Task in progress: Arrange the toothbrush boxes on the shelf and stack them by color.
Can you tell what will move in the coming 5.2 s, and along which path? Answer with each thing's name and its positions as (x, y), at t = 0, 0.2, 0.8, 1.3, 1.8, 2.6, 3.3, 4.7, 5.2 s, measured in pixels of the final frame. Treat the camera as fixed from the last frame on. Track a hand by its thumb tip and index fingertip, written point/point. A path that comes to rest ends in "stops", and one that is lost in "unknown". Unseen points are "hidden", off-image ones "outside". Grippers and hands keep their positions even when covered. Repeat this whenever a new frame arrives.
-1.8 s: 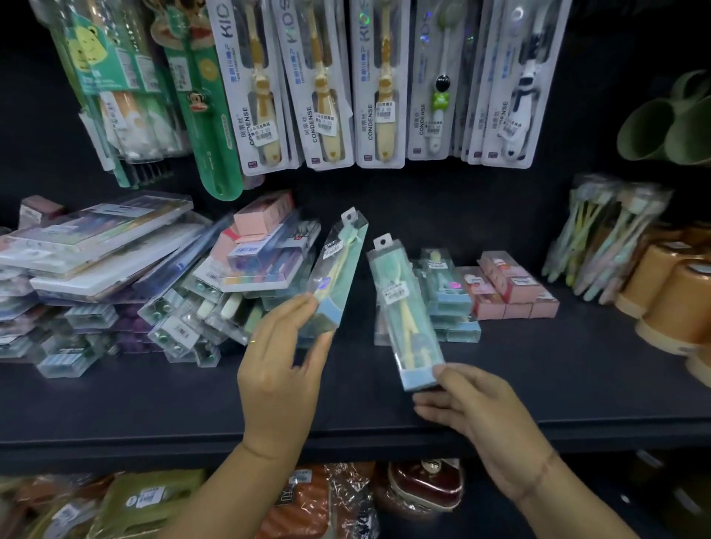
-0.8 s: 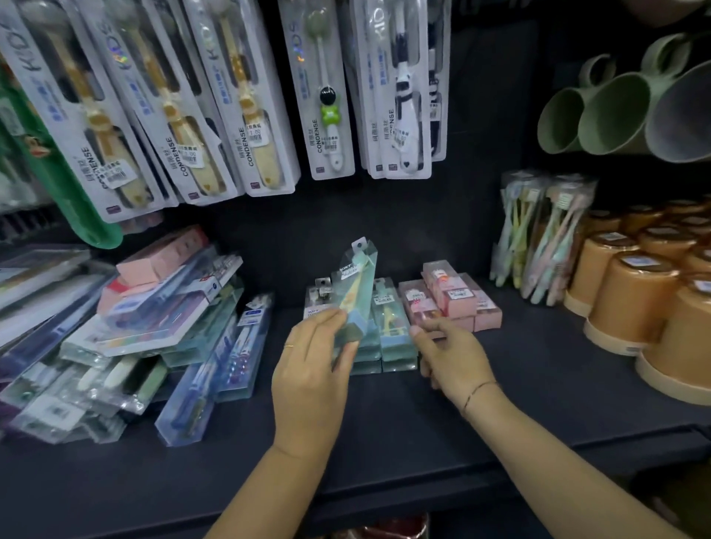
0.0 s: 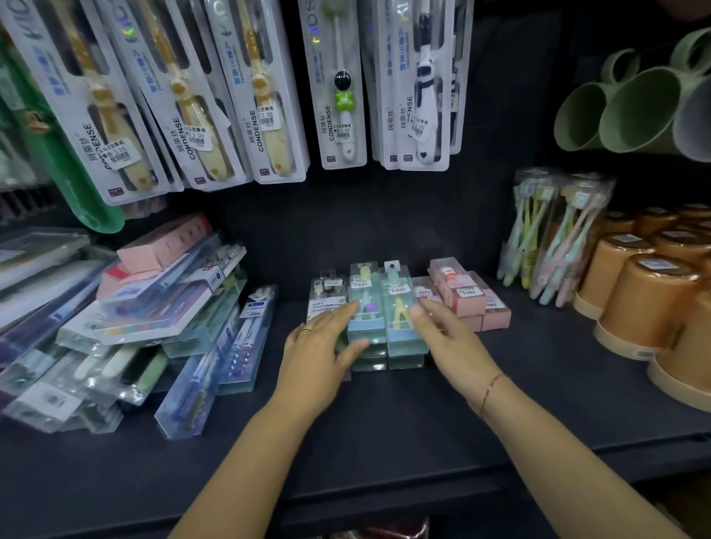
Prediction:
teal toothbrush box: (366, 300) (365, 303) (347, 291) stops
teal toothbrush box: (401, 306) (401, 306) (390, 304) (380, 291) stops
pink toothbrush box: (164, 242) (164, 242) (164, 242) (164, 242) (164, 242) (246, 266) (460, 317) hidden hidden
pink toothbrush box: (120, 280) (120, 280) (120, 280) (120, 280) (120, 280) (142, 255) (193, 336) (432, 254) (425, 273)
left hand: (366, 334)/(355, 292) (370, 343)/(355, 292) (350, 363)/(330, 308) (209, 310)/(182, 295) (157, 256)/(124, 240) (146, 262)/(122, 282) (123, 367)/(165, 368) (403, 265)/(434, 273) (395, 325)/(386, 287)
right hand: (406, 309)/(400, 307) (389, 352)/(400, 291) (398, 361)/(396, 295) (390, 324)/(400, 292) (160, 244)/(201, 255) (254, 271)/(250, 275) (446, 262)/(435, 279) (428, 251)/(429, 254) (437, 265)/(448, 262)

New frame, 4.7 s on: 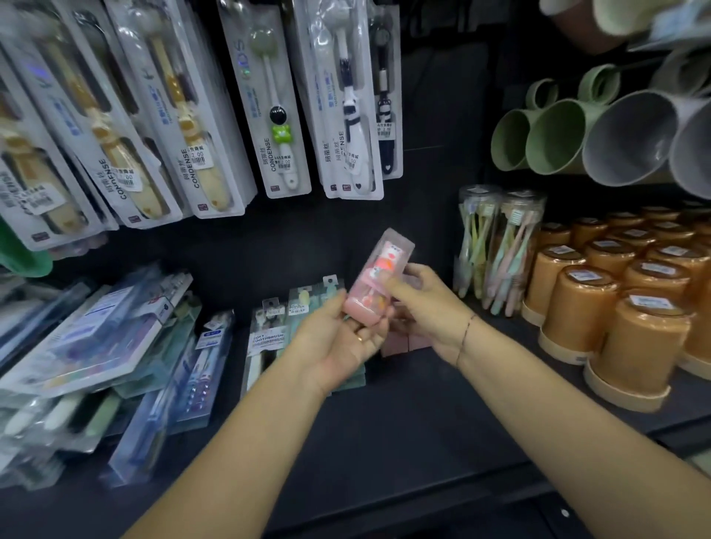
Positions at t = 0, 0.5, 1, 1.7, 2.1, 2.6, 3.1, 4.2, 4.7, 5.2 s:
pink toothbrush box: (378, 278) (375, 295) (379, 316) (372, 310) stops
blue toothbrush box: (108, 313) (108, 313) (108, 313) (108, 313) (108, 313) (108, 313) (75, 315) (38, 338) outside outside
multicolor toothbrush pack: (111, 347) (111, 347) (111, 347) (111, 347) (111, 347) (111, 347) (115, 338) (149, 384) outside outside
left hand: (350, 290)/(380, 296) (347, 348)/(338, 310) (346, 349)/(335, 310) (347, 349)/(337, 309) (334, 357)/(320, 316) (93, 327)/(54, 310) (55, 335)/(28, 319) (17, 385)/outside outside outside
right hand: (373, 276)/(377, 276) (386, 286)/(396, 283) (381, 315)/(389, 298) (391, 331)/(395, 291) (370, 344)/(363, 301) (308, 310)/(307, 290) (125, 340)/(165, 314) (212, 393)/(206, 363) outside outside

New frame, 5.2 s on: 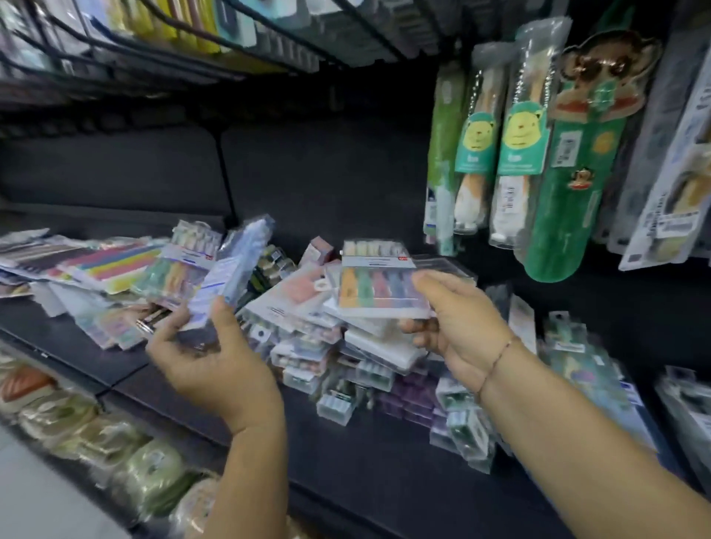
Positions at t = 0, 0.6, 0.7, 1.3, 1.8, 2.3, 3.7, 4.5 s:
blue toothbrush box: (228, 276) (170, 299) (181, 302) (213, 288) (227, 284) (349, 336) outside outside
multicolor toothbrush pack: (380, 281) (260, 270) (260, 277) (269, 277) (269, 277) (269, 277) hidden hidden
pink toothbrush box: (317, 252) (317, 252) (317, 252) (308, 275) (327, 247) (552, 410) outside outside
left hand: (204, 289)/(184, 294) (152, 323)/(135, 337) (165, 318)/(147, 330) (216, 307)/(193, 308) (228, 300)/(210, 292) (368, 396)/(330, 368) outside outside
right hand: (410, 277)/(404, 278) (264, 274)/(272, 280) (264, 293)/(269, 301) (279, 305)/(305, 270) (338, 202)/(343, 223) (602, 346)/(602, 367) outside outside

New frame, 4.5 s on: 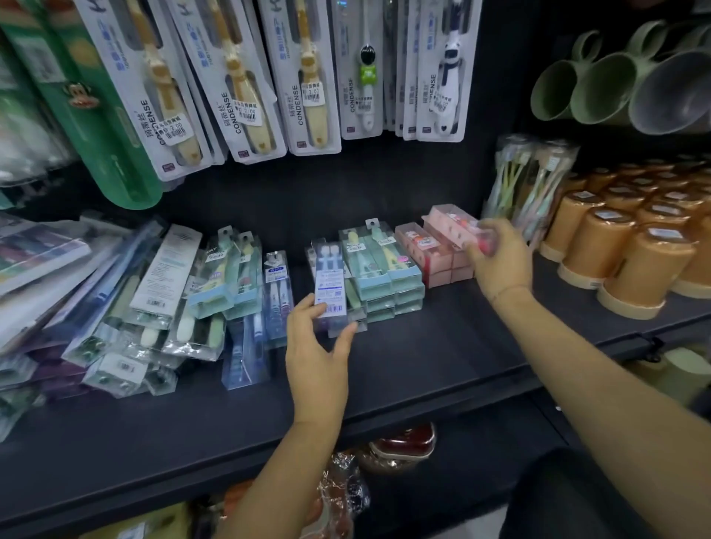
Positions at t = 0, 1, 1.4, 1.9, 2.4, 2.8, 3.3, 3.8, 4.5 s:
blue toothbrush box: (330, 284) (303, 308) (295, 298) (293, 307) (284, 295) (284, 295) (284, 295) (284, 295) hidden
pink toothbrush box: (459, 228) (437, 228) stops
blue toothbrush box: (246, 350) (246, 350) (246, 350) (246, 350) (248, 310) (252, 301) (315, 302) (320, 317) (306, 294)
teal toothbrush box: (214, 276) (214, 276) (214, 276) (214, 276) (214, 276) (214, 276) (214, 276) (232, 268) (249, 304)
left hand: (353, 326)/(330, 307) (263, 355)/(242, 318) (247, 343)/(239, 320) (251, 328)/(240, 322) (248, 342)/(226, 322) (242, 351)/(239, 342) (279, 349)/(282, 358) (284, 311)/(267, 278) (275, 348)/(274, 292)
right hand: (469, 243)/(477, 225) (322, 319)/(329, 311) (327, 339)/(332, 315) (293, 354)/(311, 319) (303, 327)/(310, 318) (284, 327)/(283, 321) (325, 338)/(320, 344) (341, 331)/(335, 337) (333, 325)/(336, 318)

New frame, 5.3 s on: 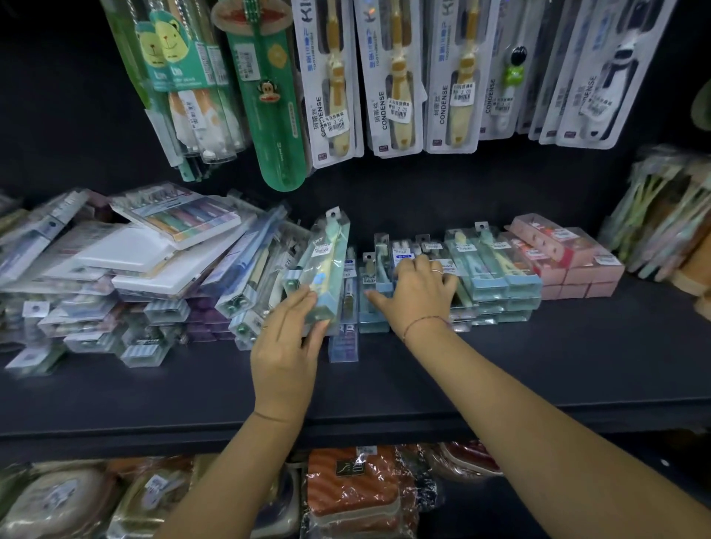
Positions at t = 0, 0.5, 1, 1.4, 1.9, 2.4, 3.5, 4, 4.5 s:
teal toothbrush box: (324, 270) (331, 272) (355, 260) (472, 245) (487, 251) stops
teal toothbrush box: (381, 267) (378, 270) (432, 255) (527, 251) (544, 244) (537, 260) stops
teal toothbrush box: (372, 306) (372, 306) (372, 306) (372, 306) (372, 306) (372, 306) (401, 353) (510, 224) (510, 237)
left hand: (323, 313)/(310, 295) (329, 317)/(314, 298) (350, 308)/(337, 288) (467, 293)/(465, 268) (503, 284)/(485, 244) (394, 302)/(369, 273) (350, 329)/(330, 303) (352, 328)/(328, 305) (360, 333)/(318, 308)
right hand: (367, 285)/(398, 269) (378, 290)/(393, 275) (443, 263)/(452, 256) (530, 290)/(534, 267) (530, 282)/(536, 252) (507, 287)/(506, 269) (408, 386)/(421, 357) (524, 243)/(536, 225) (355, 309)/(363, 316)

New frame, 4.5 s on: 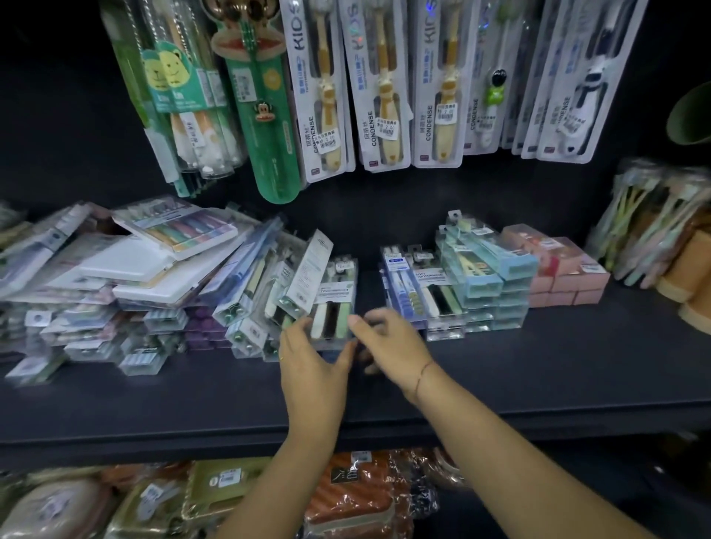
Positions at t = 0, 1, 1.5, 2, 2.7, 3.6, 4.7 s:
clear three-toothbrush pack: (333, 302) (435, 274) (435, 277) (435, 277) (435, 277) (437, 280) (431, 278)
blue toothbrush box: (349, 320) (349, 320) (343, 313) (357, 297) (368, 298) (379, 296) (369, 287)
left hand: (352, 340)/(312, 316) (410, 301)/(388, 282) (326, 323)/(321, 303) (338, 345)/(325, 313) (368, 309)/(351, 301) (418, 338)/(378, 284) (338, 330)/(319, 314)
right hand: (348, 317)/(356, 323) (455, 305)/(454, 305) (327, 356)/(354, 313) (348, 343)/(361, 303) (374, 360)/(372, 316) (449, 308)/(452, 287) (377, 327)/(392, 308)

